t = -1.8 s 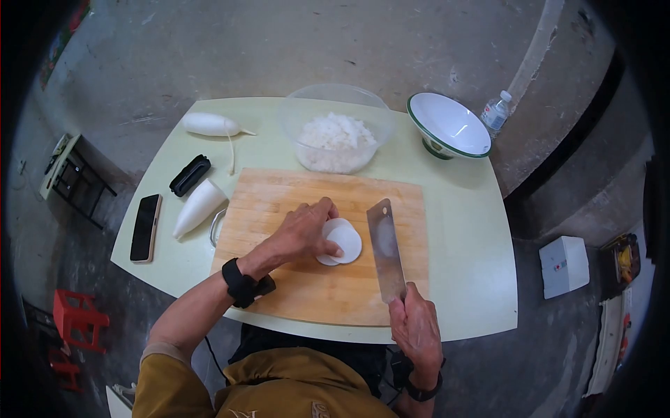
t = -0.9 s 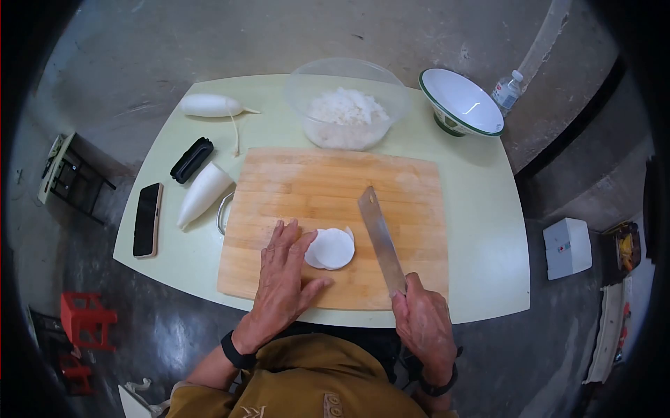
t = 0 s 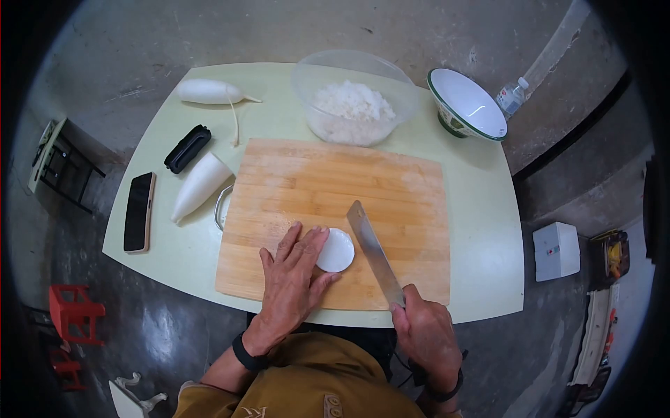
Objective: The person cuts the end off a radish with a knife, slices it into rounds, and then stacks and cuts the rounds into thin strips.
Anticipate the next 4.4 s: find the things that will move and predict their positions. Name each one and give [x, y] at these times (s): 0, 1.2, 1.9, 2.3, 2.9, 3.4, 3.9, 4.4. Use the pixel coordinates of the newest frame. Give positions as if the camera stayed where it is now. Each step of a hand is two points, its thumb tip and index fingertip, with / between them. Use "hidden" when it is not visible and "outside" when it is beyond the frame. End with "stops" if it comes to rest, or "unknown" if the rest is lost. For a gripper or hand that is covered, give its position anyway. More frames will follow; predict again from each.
steel cleaver with black handle: [377, 258] [368, 242] [339, 234] [340, 234] [345, 232] [345, 236] [352, 239] [352, 235]
left hand: [334, 278]/[325, 232] [337, 266]/[337, 252] [332, 262]/[337, 247] [341, 261]/[342, 247] [344, 259]/[341, 253] [344, 256]/[338, 252] [346, 256]/[338, 254] [340, 256]/[337, 250]
right hand: [392, 307]/[403, 305] [383, 294]/[394, 294] [374, 288]/[378, 283] [375, 287]/[380, 281] [379, 283]/[387, 275] [375, 293]/[384, 287] [382, 296]/[392, 285] [378, 292]/[385, 286]

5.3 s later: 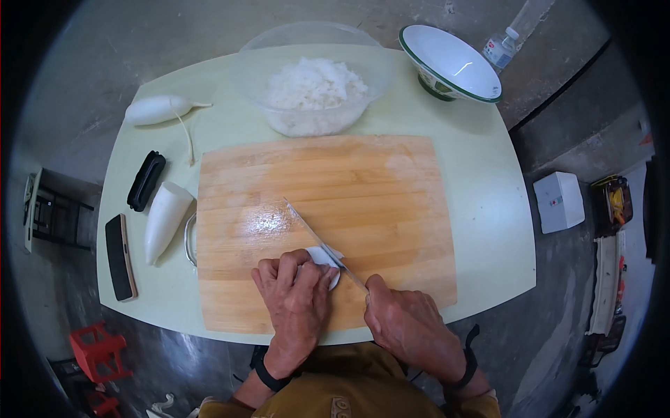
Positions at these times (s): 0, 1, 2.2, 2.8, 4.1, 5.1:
right hand: [368, 311]/[378, 303] [375, 309]/[384, 305] [369, 315]/[381, 305] [369, 313]/[382, 310] [378, 321]/[389, 316] [375, 318]/[389, 317]

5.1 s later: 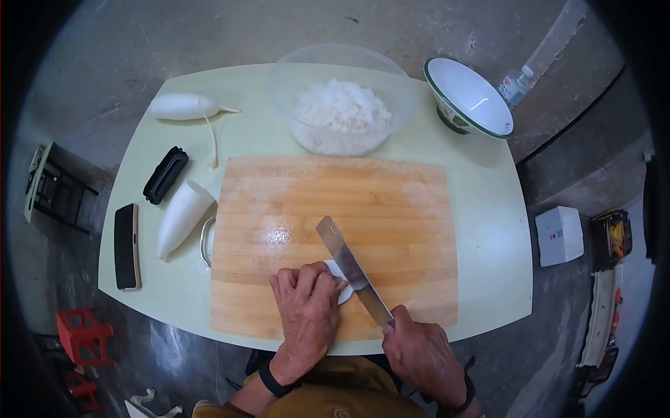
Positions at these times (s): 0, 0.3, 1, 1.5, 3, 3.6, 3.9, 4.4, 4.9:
steel cleaver with black handle: [354, 274] [353, 275] [348, 265] [353, 275] [349, 274] [348, 260] [352, 273] [344, 269] [350, 270]
right hand: [384, 330]/[396, 330] [384, 333]/[396, 330] [374, 325]/[387, 321] [383, 333]/[395, 331] [378, 335]/[391, 329] [373, 317]/[386, 317] [379, 333]/[392, 330] [370, 329]/[383, 324] [376, 333]/[390, 328]

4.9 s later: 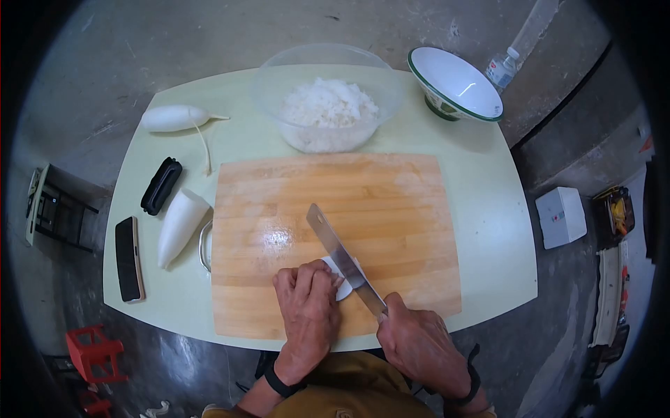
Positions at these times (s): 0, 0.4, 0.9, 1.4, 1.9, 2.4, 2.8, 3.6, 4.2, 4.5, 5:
steel cleaver with black handle: [347, 264] [348, 271] [337, 252] [347, 270] [338, 262] [344, 264] [349, 275] [345, 266] [344, 270] [340, 256] [340, 255]
right hand: [377, 326]/[391, 320] [381, 332]/[392, 328] [366, 313]/[377, 304] [378, 327]/[390, 326] [366, 324]/[379, 314] [373, 326]/[386, 320] [377, 337]/[389, 333] [375, 323]/[388, 322] [369, 332]/[382, 324] [369, 314]/[380, 307] [367, 312]/[373, 299]

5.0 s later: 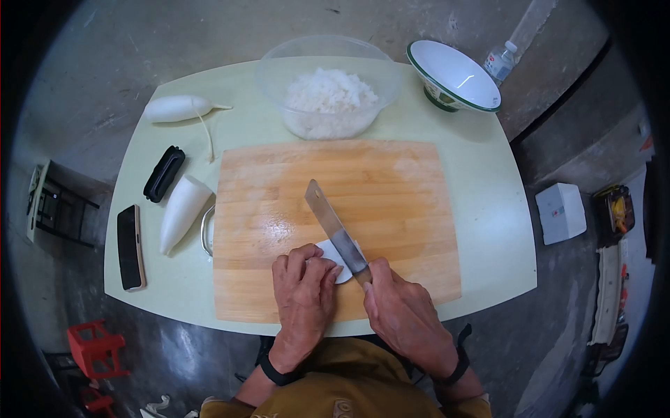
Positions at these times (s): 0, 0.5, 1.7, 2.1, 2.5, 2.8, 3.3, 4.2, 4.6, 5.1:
steel cleaver with black handle: [340, 236] [336, 234] [338, 243] [338, 243] [336, 244] [335, 242] [335, 242] [339, 247] stops
left hand: [334, 270]/[330, 265] [336, 268]/[329, 266] [320, 275]/[352, 233] [322, 274]/[351, 234] [322, 273]/[349, 236] [325, 272]/[344, 235] [325, 271]/[348, 234] [322, 266]/[348, 232] stops
right hand: [367, 294]/[373, 281] [364, 291]/[364, 241] [372, 326]/[378, 283] [411, 348]/[401, 330] [367, 335]/[367, 327] [358, 321]/[358, 313] [355, 317]/[355, 310] [381, 330]/[383, 332] [360, 330]/[371, 326] [355, 339]/[361, 316]

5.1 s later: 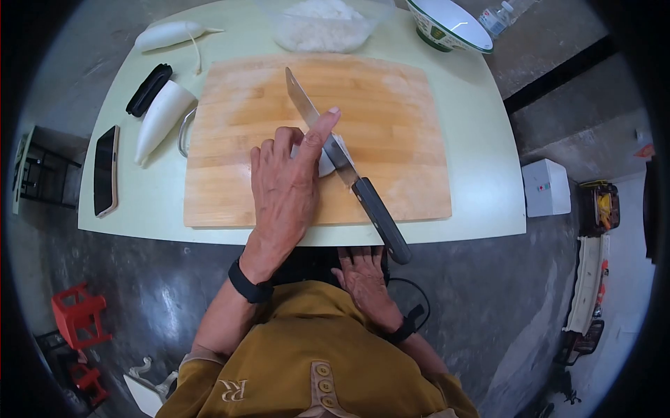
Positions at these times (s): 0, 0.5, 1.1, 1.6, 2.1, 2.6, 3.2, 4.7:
steel cleaver with black handle: [327, 137] [325, 134] [328, 138] [325, 131] [323, 116] [327, 119] [329, 132] [328, 143]
left hand: [308, 156]/[335, 112] [306, 156]/[336, 112] [307, 155]/[337, 111] [307, 160]/[333, 111] [310, 161]/[319, 115] [312, 170]/[312, 155] [315, 170]/[313, 156] [318, 165]/[311, 158]
right hand: [336, 269]/[343, 242] [346, 265]/[348, 255] [326, 343]/[317, 305] [359, 208]/[373, 160] [356, 176]/[352, 138] [356, 178]/[357, 143] [361, 189]/[360, 159] [366, 211]/[363, 177]

